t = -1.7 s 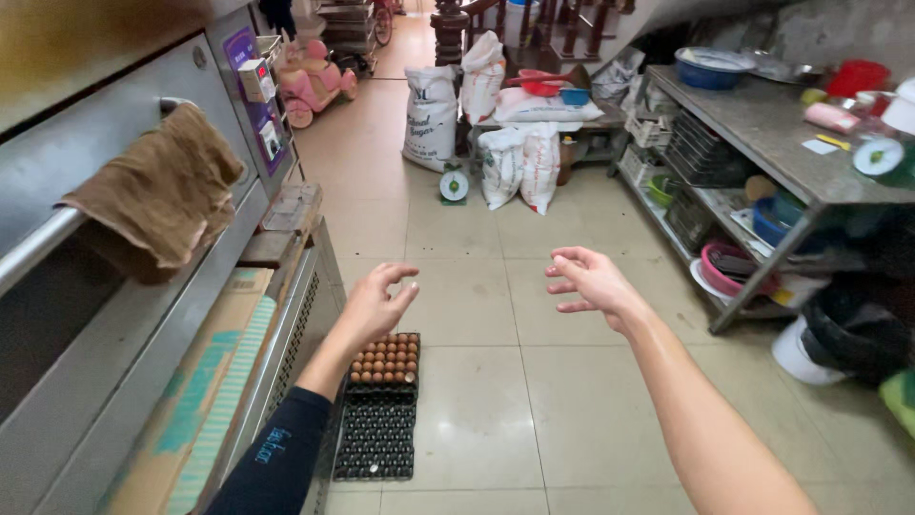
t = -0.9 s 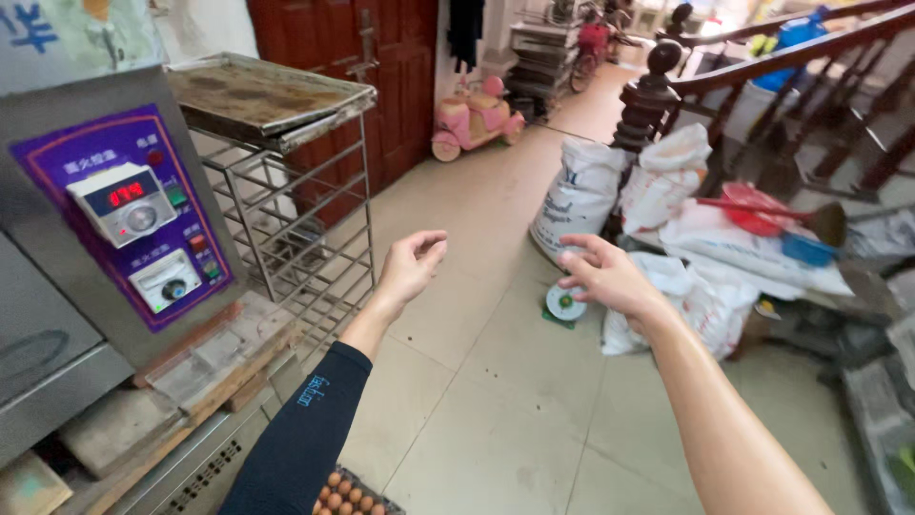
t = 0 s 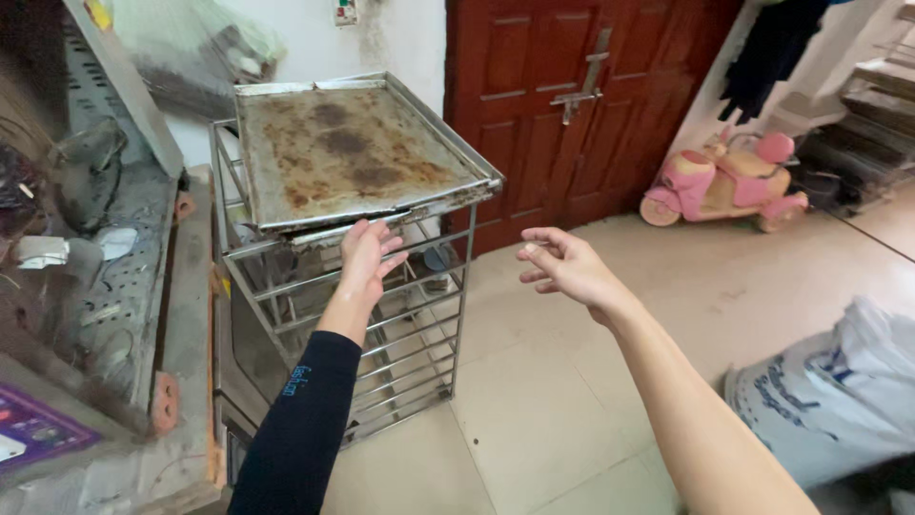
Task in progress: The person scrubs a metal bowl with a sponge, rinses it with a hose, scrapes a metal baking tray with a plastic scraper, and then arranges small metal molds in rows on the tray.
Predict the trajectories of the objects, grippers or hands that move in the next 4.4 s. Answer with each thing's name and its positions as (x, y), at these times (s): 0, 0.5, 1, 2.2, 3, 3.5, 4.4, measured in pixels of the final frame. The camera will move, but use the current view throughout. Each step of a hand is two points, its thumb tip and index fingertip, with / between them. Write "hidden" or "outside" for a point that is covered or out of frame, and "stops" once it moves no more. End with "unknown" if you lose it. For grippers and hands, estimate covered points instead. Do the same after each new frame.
left hand: (380, 225)/(372, 220) (545, 165)/(550, 172) (650, 123)/(652, 130) (874, 79)/(875, 83) outside outside outside
right hand: (529, 249)/(525, 236) (572, 155)/(563, 162) (733, 139)/(729, 143) outside outside outside outside

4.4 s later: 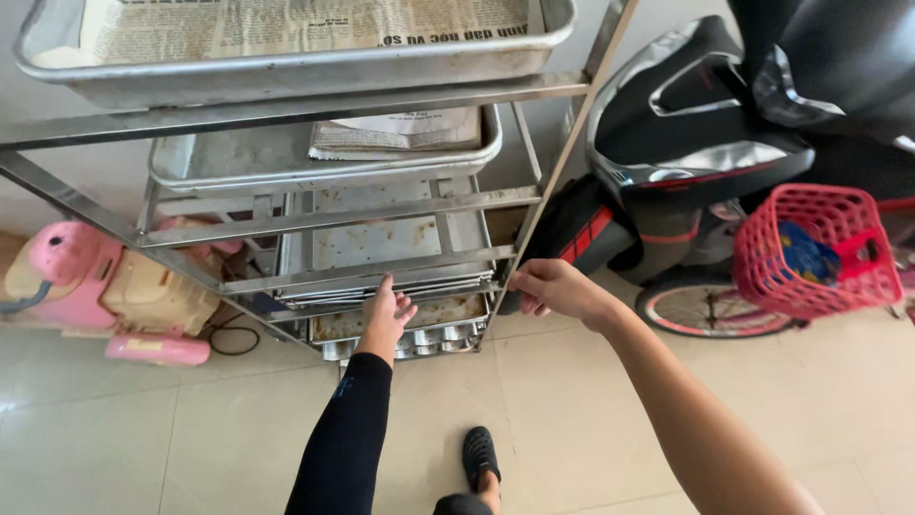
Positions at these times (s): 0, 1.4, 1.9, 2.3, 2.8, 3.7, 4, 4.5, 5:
stained metal baking trays: (383, 236) outside outside outside outside outside outside hidden hidden
left hand: (391, 272)/(397, 287) outside outside outside outside outside unknown
right hand: (518, 276)/(515, 292) (422, 423)/(409, 469) (6, 431)/(9, 483) outside outside outside outside unknown

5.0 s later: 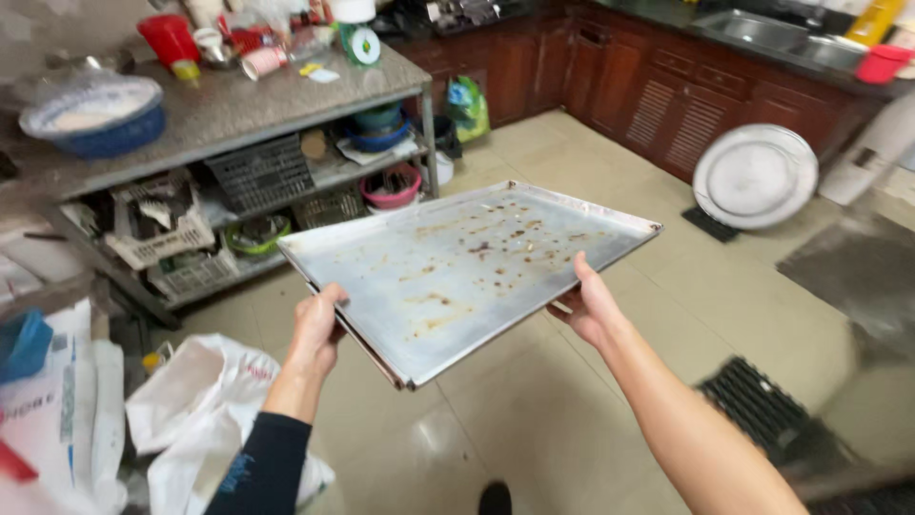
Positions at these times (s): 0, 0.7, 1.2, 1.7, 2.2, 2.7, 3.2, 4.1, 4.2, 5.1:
stained metal baking trays: (465, 269) (503, 104) (444, 84) (444, 84) (437, 93) (434, 80) outside stops
white plastic scraper: hidden hidden hidden (466, 46) (466, 46) (466, 46) (466, 46) outside outside outside
left hand: (341, 293)/(345, 295) (457, 121)/(453, 123) (426, 139)/(424, 141) (438, 139)/(433, 142) (447, 133)/(436, 140) (446, 128)/(435, 137) (412, 127)/(404, 148) outside outside outside
right hand: (580, 256)/(557, 268) (576, 66)/(554, 89) (472, 52)/(460, 74) (448, 53)/(443, 76) (446, 54)/(447, 77) (445, 60)/(451, 81) outside/(426, 11) outside outside outside

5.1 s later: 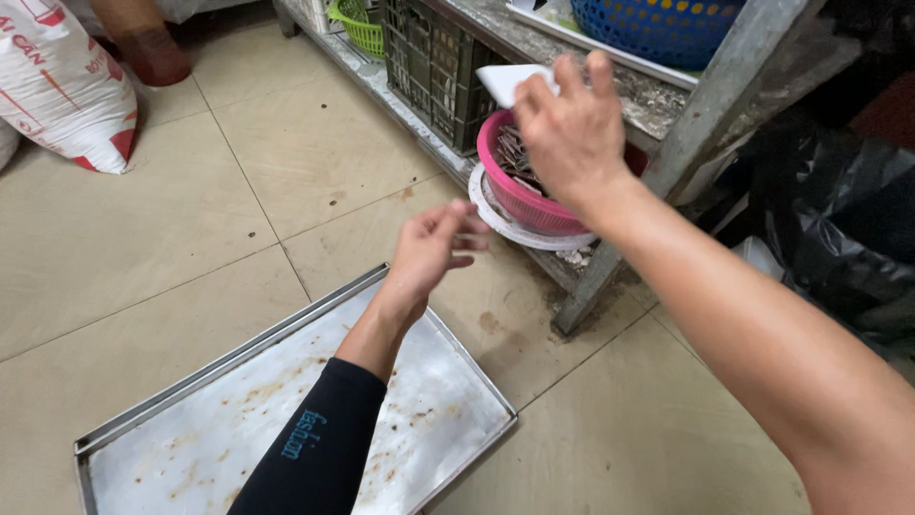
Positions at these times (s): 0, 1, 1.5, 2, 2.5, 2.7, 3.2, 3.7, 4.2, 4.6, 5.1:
stained metal baking trays: (293, 415) (293, 415) (293, 415) (293, 415) (293, 415) (293, 415) (293, 415) (298, 469) outside (251, 511) (255, 502)
white plastic scraper: (518, 84) (579, 314) (662, 302) (741, 344) (800, 312) (725, 295) (604, 347) outside outside outside outside
white bucket with black bin liner: (822, 236) (828, 255) (799, 304) (769, 325) (775, 333) (773, 330) (655, 394) stops
left hand: (460, 201)/(479, 209) (590, 330)/(585, 310) (689, 329)/(699, 285) (742, 373)/(798, 365) (831, 327)/(821, 295) (754, 291)/(727, 281) (626, 347)/(615, 336) outside outside outside/(203, 500) outside/(196, 493)
right hand: (528, 111)/(527, 94) (851, 280)/(822, 268) (891, 394)/(837, 377) (889, 441)/(810, 394) (886, 455)/(826, 412) (888, 460)/(828, 420) (647, 442)/(638, 442) (461, 375)/(485, 366) (446, 422)/(454, 424) (451, 422)/(462, 419) (456, 421)/(461, 418)

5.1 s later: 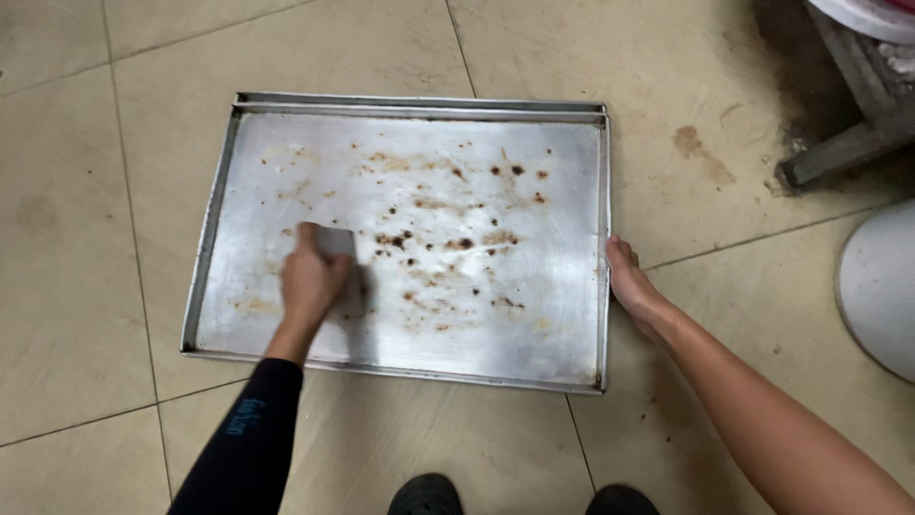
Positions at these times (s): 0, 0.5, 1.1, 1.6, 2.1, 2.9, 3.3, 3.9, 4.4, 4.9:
stained metal baking trays: (405, 243) (398, 249) (388, 216) (408, 183) (434, 162) (434, 160) (413, 190) (398, 183) (353, 228) (380, 241)
white plastic scraper: (335, 257) (401, 248) hidden hidden (488, 144) (519, 162) (532, 187) hidden hidden hidden
left hand: (359, 253)/(335, 223) (409, 258)/(390, 243) (537, 242)/(536, 203) (463, 175)/(456, 144) (468, 141)/(474, 102) (496, 163)/(504, 142) (518, 204)/(525, 169) (242, 191)/(226, 161) (430, 237)/(428, 233) (489, 277)/(477, 251)
right hand: (613, 240)/(610, 240) (609, 226)/(624, 207) (600, 189)/(612, 181) (608, 175)/(606, 189) (603, 189)/(604, 167) (599, 187)/(600, 163) (594, 189)/(597, 169) (603, 188)/(617, 166) (588, 197)/(612, 179) (605, 217)/(611, 204)

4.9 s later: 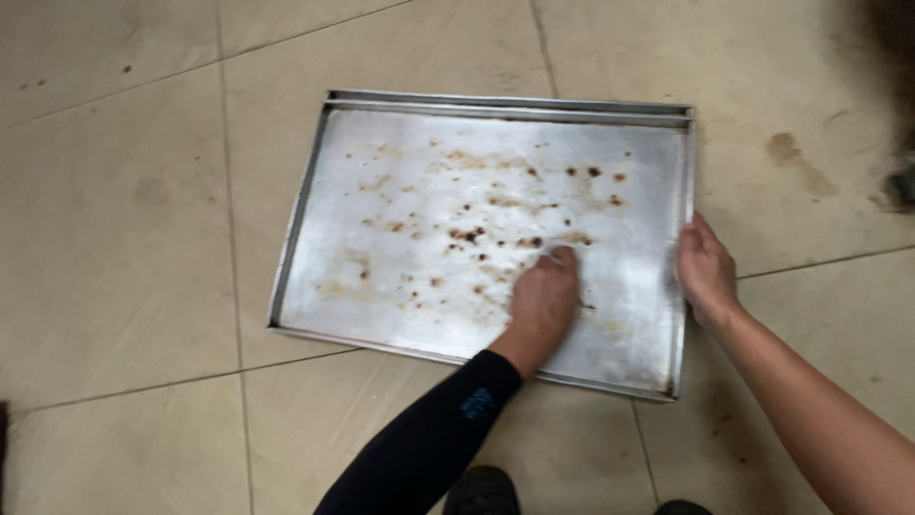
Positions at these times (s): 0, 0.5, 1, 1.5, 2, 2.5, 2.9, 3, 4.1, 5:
stained metal baking trays: (489, 240) (516, 214) (559, 192) (562, 227) (571, 246) (568, 245) (570, 251) (571, 255) (623, 288) (520, 262)
white plastic scraper: hidden hidden (677, 147) (665, 321) (668, 356) (505, 290) (642, 325) (661, 325) outside (789, 171)
left hand: (561, 285)/(551, 259) (457, 148)/(429, 143) (671, 150)/(687, 140) (642, 313)/(679, 307) (655, 351)/(685, 334) (516, 281)/(486, 233) (651, 329)/(629, 301) (667, 332)/(642, 300) outside (741, 183)/(752, 143)
right hand: (687, 232)/(693, 220) (682, 253)/(689, 220) (685, 245)/(688, 212) (689, 248)/(693, 217) (691, 323)/(680, 333) (690, 320)/(677, 328) (689, 322)/(678, 331) (691, 323)/(678, 331) (799, 323)/(833, 288) (678, 303)/(664, 317)

